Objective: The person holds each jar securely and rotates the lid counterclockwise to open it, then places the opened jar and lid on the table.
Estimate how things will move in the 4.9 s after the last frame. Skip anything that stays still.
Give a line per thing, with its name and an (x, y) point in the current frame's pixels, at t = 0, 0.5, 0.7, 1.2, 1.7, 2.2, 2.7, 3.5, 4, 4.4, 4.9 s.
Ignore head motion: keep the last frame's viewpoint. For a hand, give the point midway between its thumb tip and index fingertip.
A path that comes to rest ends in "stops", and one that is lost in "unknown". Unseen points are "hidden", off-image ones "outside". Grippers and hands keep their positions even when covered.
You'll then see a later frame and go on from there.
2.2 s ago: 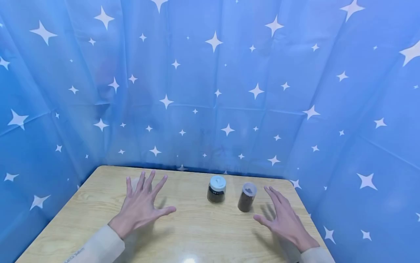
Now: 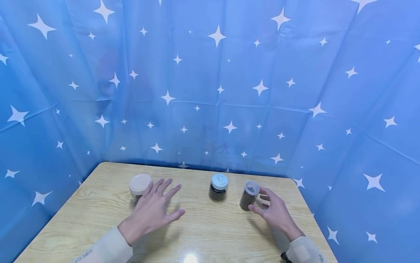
slim jar of dark contents with translucent lid: (249, 197) (249, 197) (249, 197) (249, 197) (249, 196) (249, 196) (249, 197) (244, 201) (241, 205) (238, 209) (234, 212)
left hand: (187, 198) (190, 202) (191, 203) (195, 206) (201, 207) (206, 207) (209, 208) (213, 210) (217, 210) (221, 209) (224, 209)
right hand: (258, 197) (256, 197) (256, 198) (256, 197) (254, 196) (253, 196) (252, 196) (248, 200) (244, 205) (240, 210) (237, 214)

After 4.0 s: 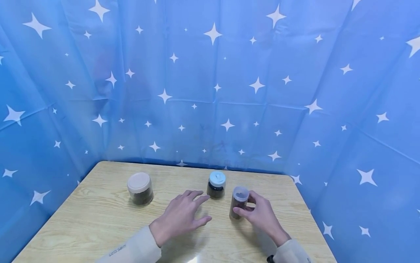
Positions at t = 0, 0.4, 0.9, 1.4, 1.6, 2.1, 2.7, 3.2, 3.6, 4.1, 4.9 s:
slim jar of dark contents with translucent lid: (239, 202) (235, 206) (232, 209) (226, 211) (223, 211) (222, 213) (223, 215) (219, 213) stops
left hand: (214, 207) (218, 206) (221, 206) (224, 207) (225, 207) (228, 209) (227, 215) (220, 211) (219, 210) (219, 210) (214, 215)
right hand: (242, 202) (238, 207) (234, 211) (228, 214) (226, 216) (224, 217) (224, 219) (219, 215) stops

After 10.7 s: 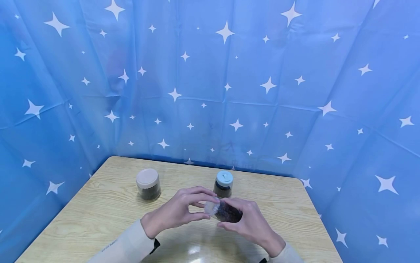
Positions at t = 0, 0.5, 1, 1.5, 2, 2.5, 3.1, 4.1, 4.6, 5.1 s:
left hand: (218, 210) (219, 209) (221, 203) (222, 201) (220, 202) (219, 210) (220, 212) (223, 216) (222, 213) (219, 212)

